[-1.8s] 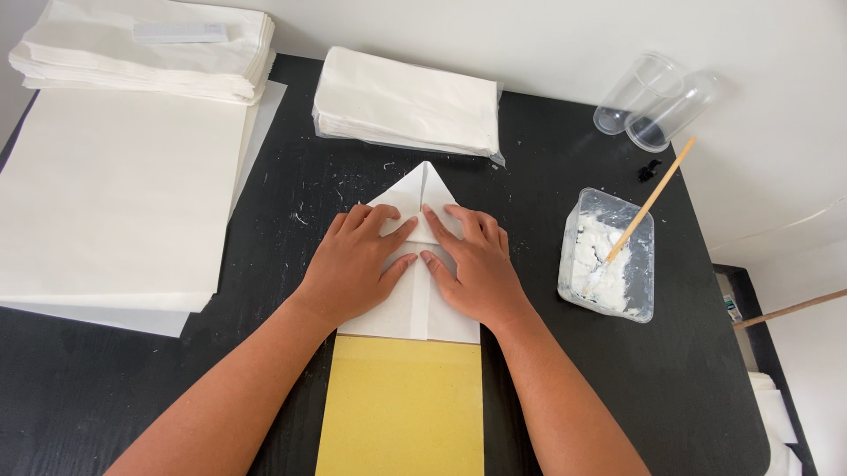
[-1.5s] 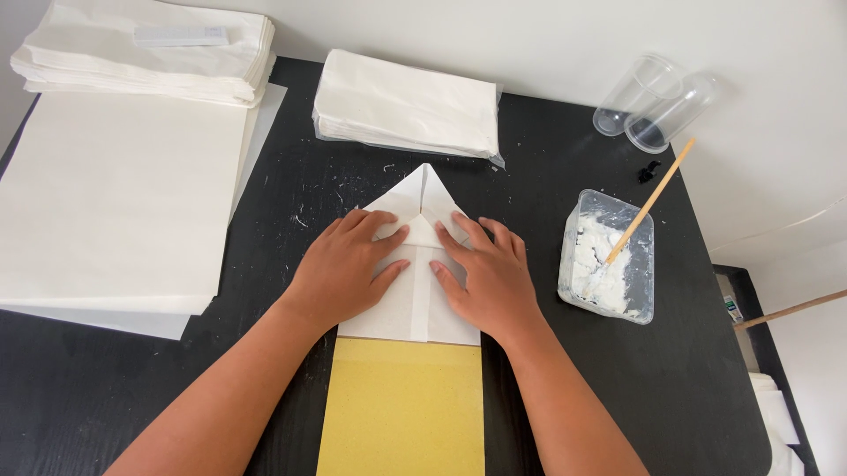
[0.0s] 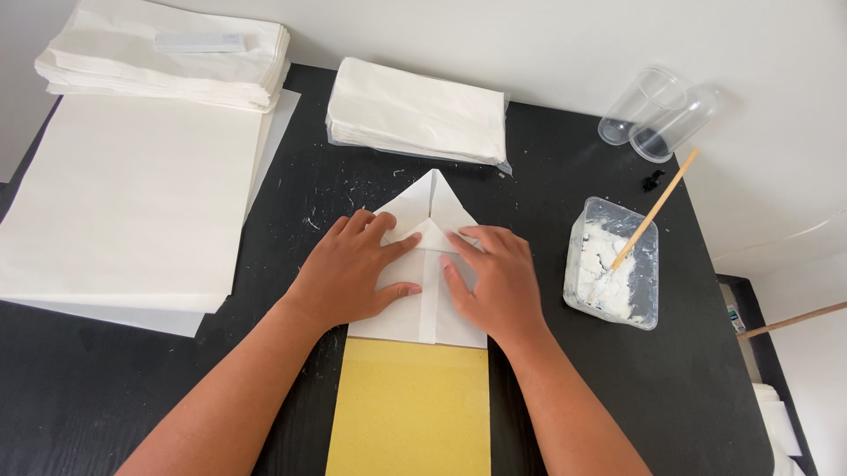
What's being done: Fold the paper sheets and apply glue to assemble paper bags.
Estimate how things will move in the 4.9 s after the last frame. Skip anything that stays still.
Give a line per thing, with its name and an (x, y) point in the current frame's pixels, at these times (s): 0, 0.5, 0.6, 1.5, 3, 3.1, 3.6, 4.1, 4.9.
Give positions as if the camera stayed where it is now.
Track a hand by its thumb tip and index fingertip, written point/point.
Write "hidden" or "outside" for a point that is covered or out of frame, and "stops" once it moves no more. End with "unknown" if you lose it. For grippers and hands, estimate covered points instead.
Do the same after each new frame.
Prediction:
white folded paper bag: (423, 271) (422, 273) (425, 274) (422, 290) (427, 314) (425, 312) (423, 311) stops
wooden glue brush: (652, 214) (652, 214) (652, 214) (652, 214) (678, 236) (695, 227) (738, 220) (774, 218) (835, 259)
yellow cardboard template: (412, 409) (410, 412) (411, 413) (413, 422) (434, 407) stops
left hand: (417, 288)/(411, 246) (425, 279)/(417, 237) (420, 276)/(413, 239) (397, 277)/(398, 272) (427, 330)/(449, 268) (426, 329)/(448, 268) (422, 324)/(442, 276) (412, 322)/(436, 273) (407, 286)/(401, 237)
right hand: (446, 266)/(447, 247) (434, 265)/(432, 235) (438, 262)/(440, 235) (436, 286)/(442, 245) (657, 245)/(656, 236) (672, 241)/(672, 230) (688, 249)/(690, 240) (695, 250)/(708, 244) (778, 268)/(781, 248)

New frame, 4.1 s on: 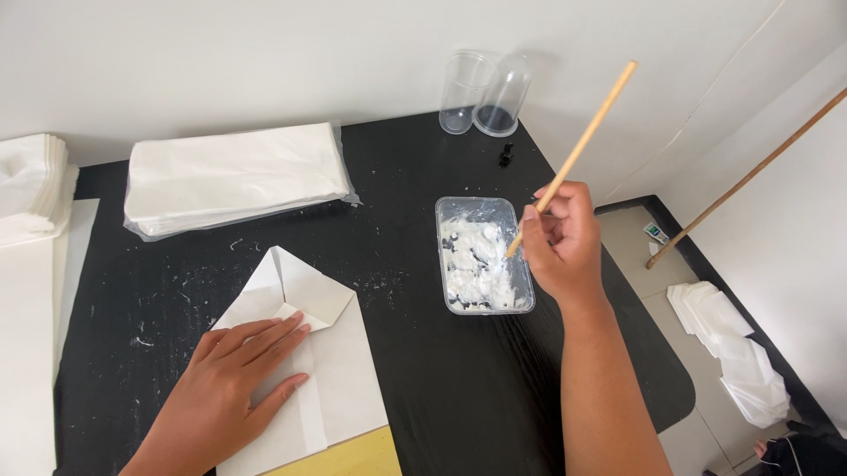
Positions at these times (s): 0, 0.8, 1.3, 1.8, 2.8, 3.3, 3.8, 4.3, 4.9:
white folded paper bag: (298, 364) (306, 363) (324, 379) (324, 380) (308, 383) stops
wooden glue brush: (569, 163) (631, 181) (601, 187) (423, 221) (367, 269) (379, 262) (375, 263) (377, 252) (380, 247)
yellow cardboard template: (344, 459) (344, 459) (400, 453) (374, 462) outside stops
left hand: (300, 382)/(308, 322) (282, 347)/(263, 299) (340, 369)/(310, 313) (365, 366)/(334, 302) (354, 375)/(322, 303) stops
right hand: (524, 213)/(534, 203) (599, 203)/(594, 184) (561, 197)/(566, 183) (350, 256)/(365, 237) (298, 303)/(308, 288) (305, 290)/(317, 277) (306, 292)/(317, 280) (309, 281)/(321, 270) (316, 273)/(328, 265)

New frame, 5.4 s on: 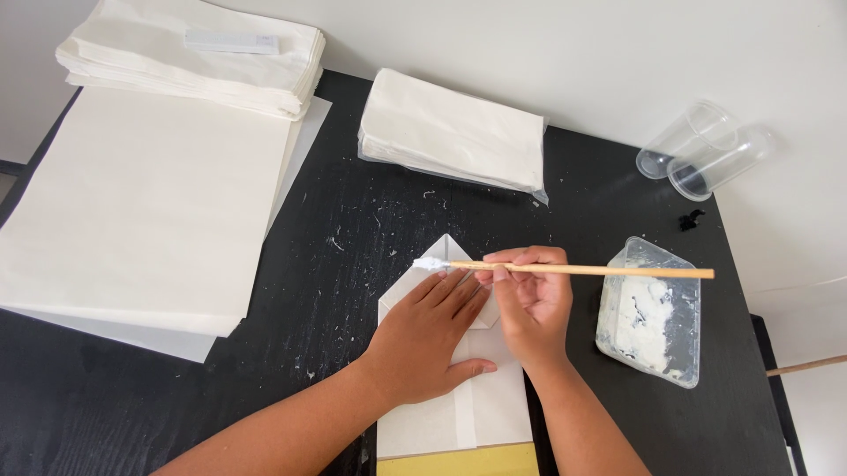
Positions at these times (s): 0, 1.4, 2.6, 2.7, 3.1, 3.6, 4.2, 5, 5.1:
wooden glue brush: (564, 268) (580, 257) (572, 287) (575, 284) (593, 289) (604, 278) (603, 244) (602, 248) (607, 252)
left hand: (496, 367)/(489, 286) (495, 367)/(487, 287) (497, 366)/(490, 286) (498, 366)/(490, 286) (498, 366)/(489, 287) (498, 367)/(491, 288) (429, 281)/(437, 238) (426, 273)/(439, 241) (426, 273)/(439, 241)
right hand: (501, 268)/(518, 264) (509, 249)/(527, 250) (496, 274)/(513, 265) (497, 271)/(514, 263) (510, 265)/(529, 259) (530, 255)/(549, 251) (562, 231)/(575, 226) (547, 235)/(566, 231) (552, 235)/(571, 232)

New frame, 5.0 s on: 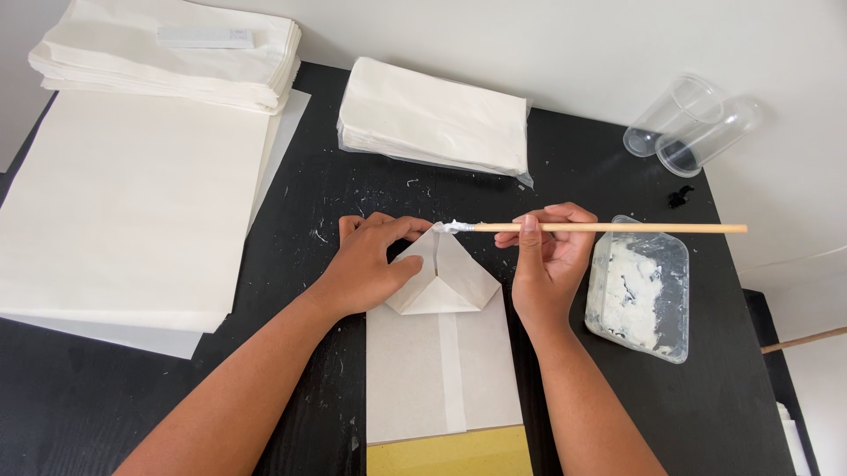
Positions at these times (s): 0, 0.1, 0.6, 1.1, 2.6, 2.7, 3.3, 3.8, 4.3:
right hand: (534, 216)/(553, 212) (539, 217)/(559, 213) (536, 229)/(558, 214) (544, 226)/(568, 214) (546, 232)/(567, 212) (551, 232)/(571, 211) (553, 210)/(564, 204) stops

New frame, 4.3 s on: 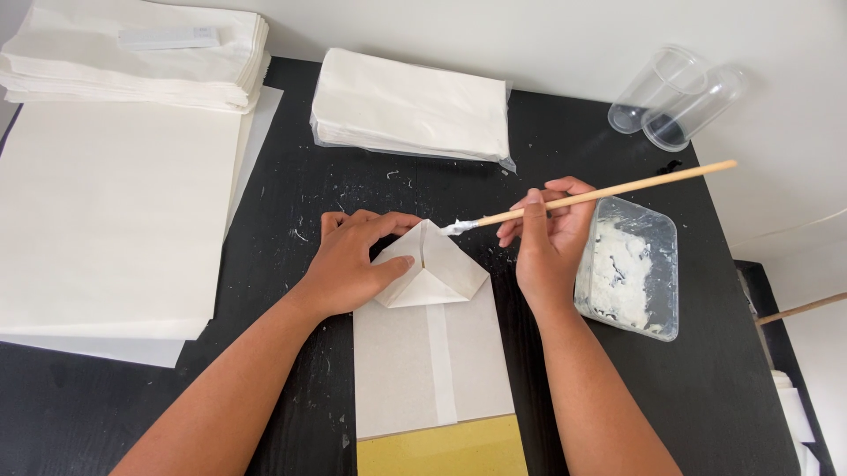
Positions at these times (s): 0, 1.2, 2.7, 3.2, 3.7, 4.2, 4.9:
wooden glue brush: (589, 197) (590, 208) (594, 199) (594, 199) (797, 177) (687, 201) (666, 202)
right hand: (539, 193)/(552, 187) (537, 216)/(553, 191) (550, 197)/(562, 188) (552, 203)/(560, 188) (726, 195)/(787, 170) (674, 217)/(692, 213) (533, 224)/(544, 189)

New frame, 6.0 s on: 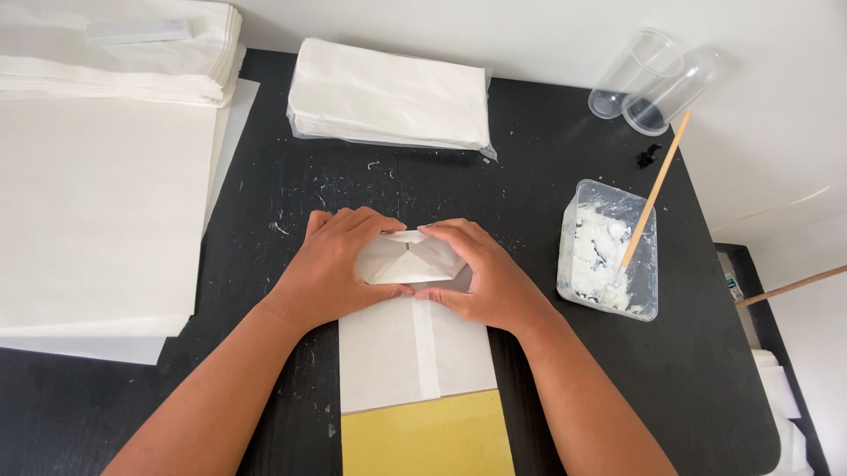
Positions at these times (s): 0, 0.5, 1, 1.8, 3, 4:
left hand: (405, 292)/(405, 232) (409, 289)/(406, 260) (405, 285)/(404, 268) (390, 275)/(379, 244) (395, 278)/(412, 259) (404, 280)/(405, 238)
right hand: (420, 297)/(419, 235) (424, 287)/(418, 257) (425, 287)/(421, 261) (431, 282)/(431, 245) (430, 268)/(429, 238) (423, 287)/(419, 244)

